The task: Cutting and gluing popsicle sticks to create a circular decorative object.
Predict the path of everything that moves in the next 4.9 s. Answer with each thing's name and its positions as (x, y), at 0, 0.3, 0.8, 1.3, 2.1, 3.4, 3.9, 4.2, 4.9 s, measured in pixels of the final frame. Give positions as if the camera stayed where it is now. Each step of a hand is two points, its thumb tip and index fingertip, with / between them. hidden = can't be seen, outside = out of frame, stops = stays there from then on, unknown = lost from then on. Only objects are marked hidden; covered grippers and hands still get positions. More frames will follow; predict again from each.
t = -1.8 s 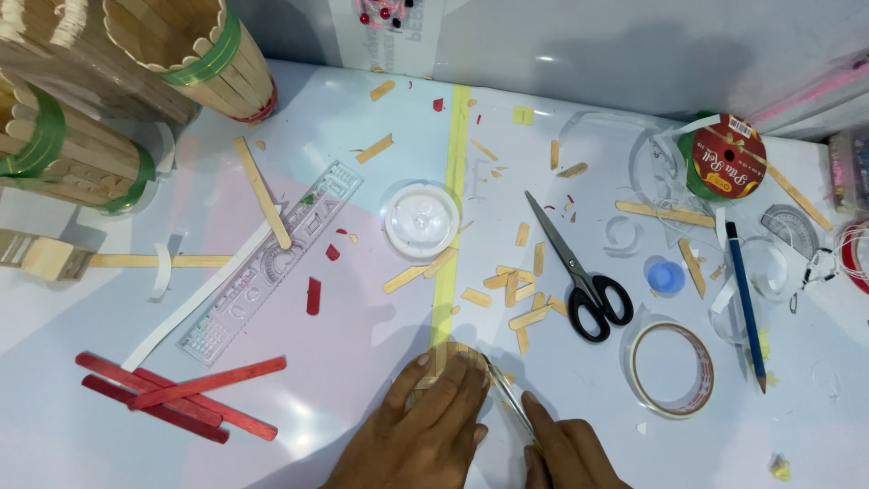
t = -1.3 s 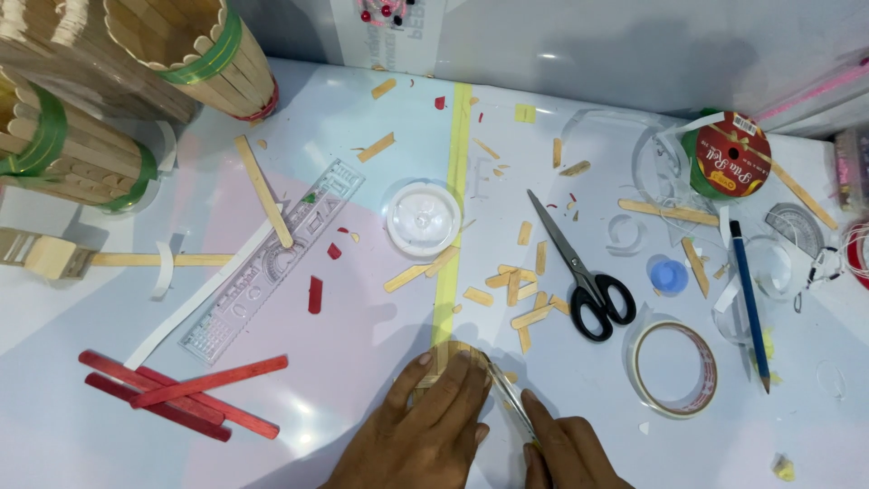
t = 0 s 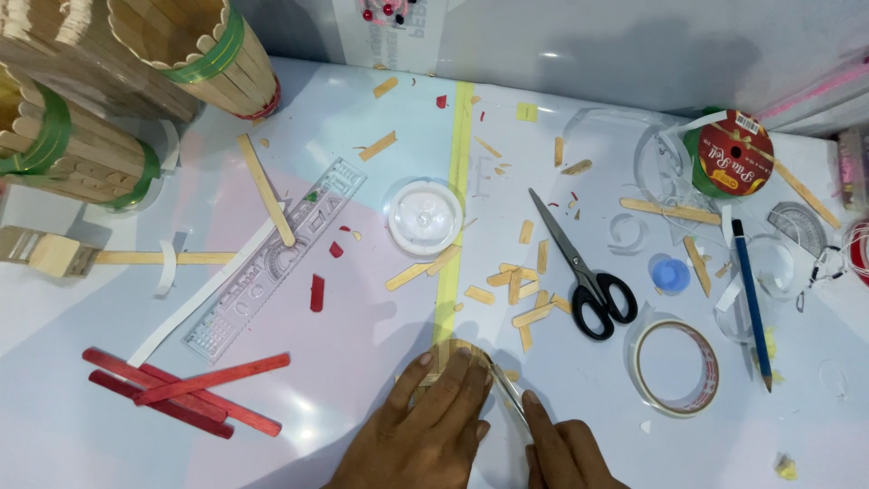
right hand: (547, 446)/(531, 397) (550, 446)/(532, 399) (551, 452)/(533, 402) (560, 458)/(533, 410) (567, 452)/(543, 401) (545, 441)/(534, 391) (548, 440)/(533, 394) (548, 442)/(538, 397) (563, 452)/(540, 408)

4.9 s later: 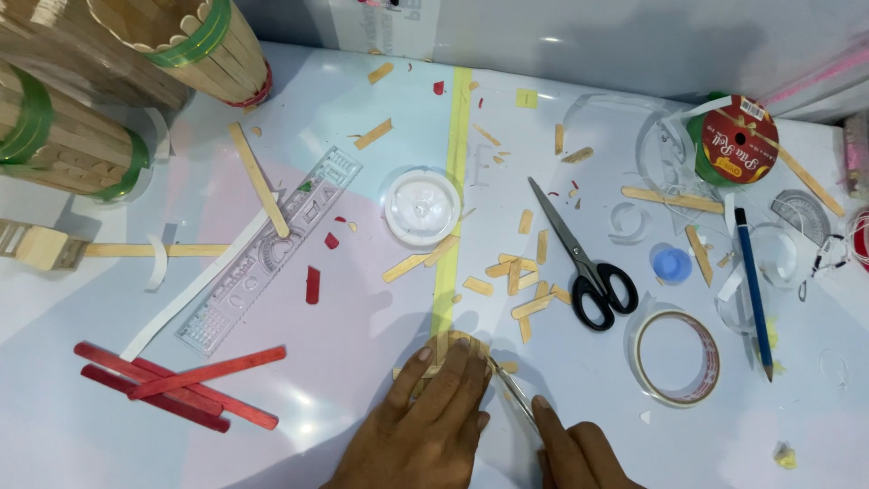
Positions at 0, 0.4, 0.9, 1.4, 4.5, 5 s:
yellow utility knife: (527, 409) (528, 408) (530, 408) (526, 389) hidden hidden
right hand: (563, 445)/(539, 401) (564, 444)/(548, 395) (573, 442)/(548, 391) (552, 433)/(541, 377) unknown

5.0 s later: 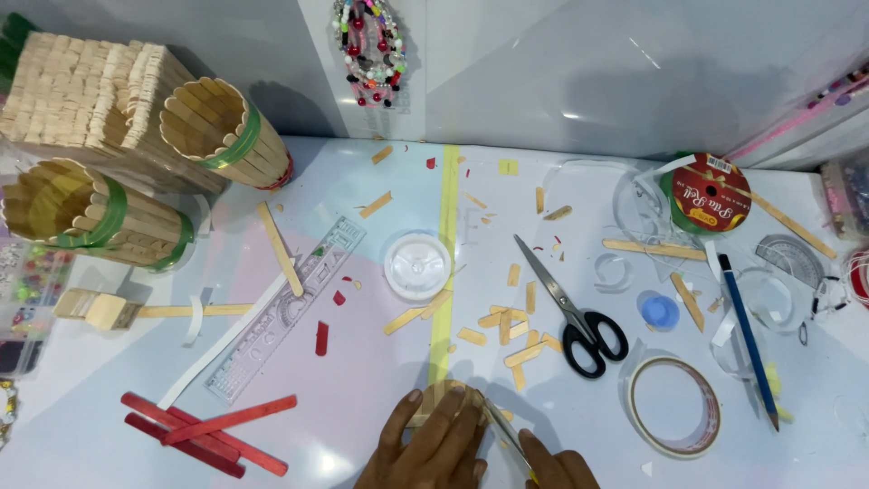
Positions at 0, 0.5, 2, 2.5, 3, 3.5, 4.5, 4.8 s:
round popsicle-stick disc: (447, 416) (447, 416) (444, 428) (445, 431) (448, 433) (453, 435) (438, 354) (438, 350)
left hand: (486, 460)/(483, 414) (486, 458)/(482, 418) (392, 436)/(392, 419) (392, 433)/(391, 424) (400, 442)/(393, 428) (420, 438)/(409, 358) (471, 342)/(461, 354) (469, 341)/(459, 352)

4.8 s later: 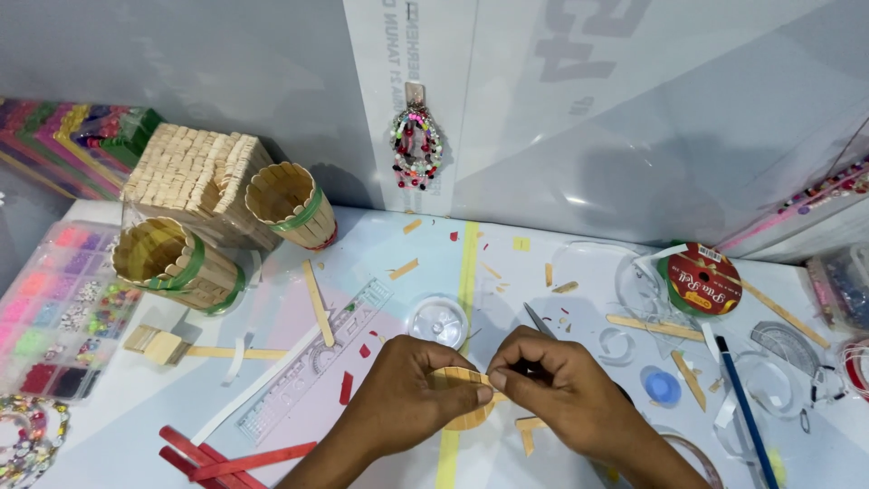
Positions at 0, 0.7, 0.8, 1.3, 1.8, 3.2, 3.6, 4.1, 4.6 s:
round popsicle-stick disc: (460, 398) (456, 390) (456, 390) (443, 381) (438, 373) (452, 398) (443, 380) (431, 426) (383, 451)
black-handled scissors: (540, 326) (540, 326) (540, 326) (540, 326) (578, 375) (558, 346) (581, 359) (587, 352) (587, 352)
left hand: (488, 391)/(478, 400) (482, 382)/(470, 400) (481, 381)/(471, 401) (465, 359)/(466, 364) (454, 355)/(457, 355) (482, 413)/(474, 424) (458, 358)/(452, 344) (459, 410)/(455, 405) (410, 447)/(409, 452)
right hand: (493, 375)/(490, 384) (489, 378)/(486, 380) (488, 378)/(486, 378) (550, 412)/(557, 406) (594, 416)/(597, 375) (554, 396)/(560, 345) (593, 397)/(601, 365) (539, 415)/(543, 393) (476, 349)/(484, 328)

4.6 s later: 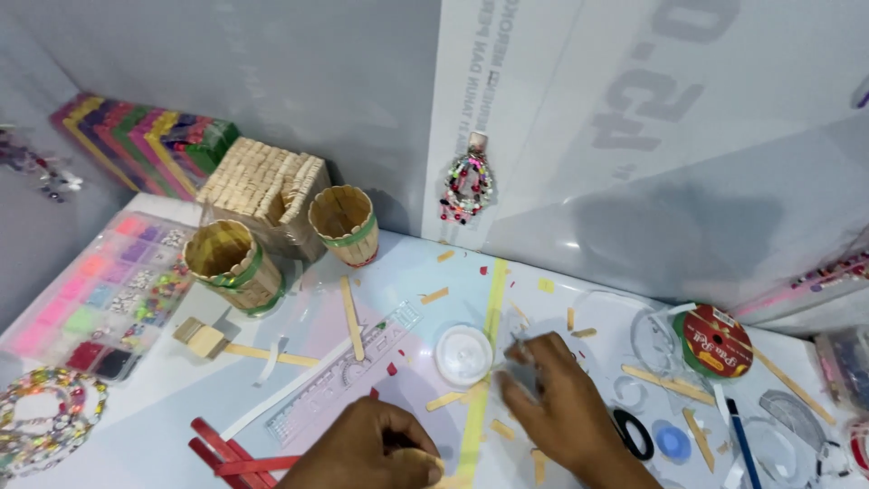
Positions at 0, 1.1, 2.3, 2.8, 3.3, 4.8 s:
round popsicle-stick disc: (414, 467) (434, 450) (458, 361) (463, 356) (454, 357) (443, 366)
yellow utility knife: hidden hidden (544, 372) (535, 368) (529, 370) (505, 387)
round white plastic lid: (463, 355) (706, 407) stops
left hand: (440, 466)/(438, 471) (459, 431)/(456, 423) (482, 383)/(487, 360) (497, 399)/(489, 355) (492, 399)/(476, 358) (488, 442)/(465, 367)
right hand: (504, 381)/(512, 362) (663, 403)/(693, 358) (531, 379)/(524, 338) (533, 387)/(529, 356) (528, 385)/(522, 358) (511, 401)/(499, 368)

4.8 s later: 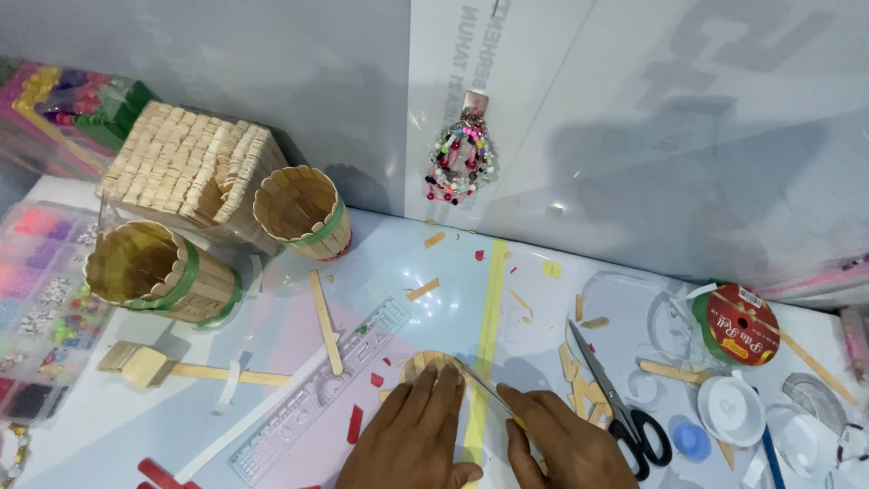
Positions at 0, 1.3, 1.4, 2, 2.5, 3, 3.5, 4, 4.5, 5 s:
right hand: (515, 423)/(500, 385) (509, 432)/(498, 391) (509, 434)/(499, 392) (512, 434)/(500, 393) (529, 426)/(517, 378) (521, 436)/(509, 389) (521, 435)/(509, 386) (508, 429)/(501, 384) stops

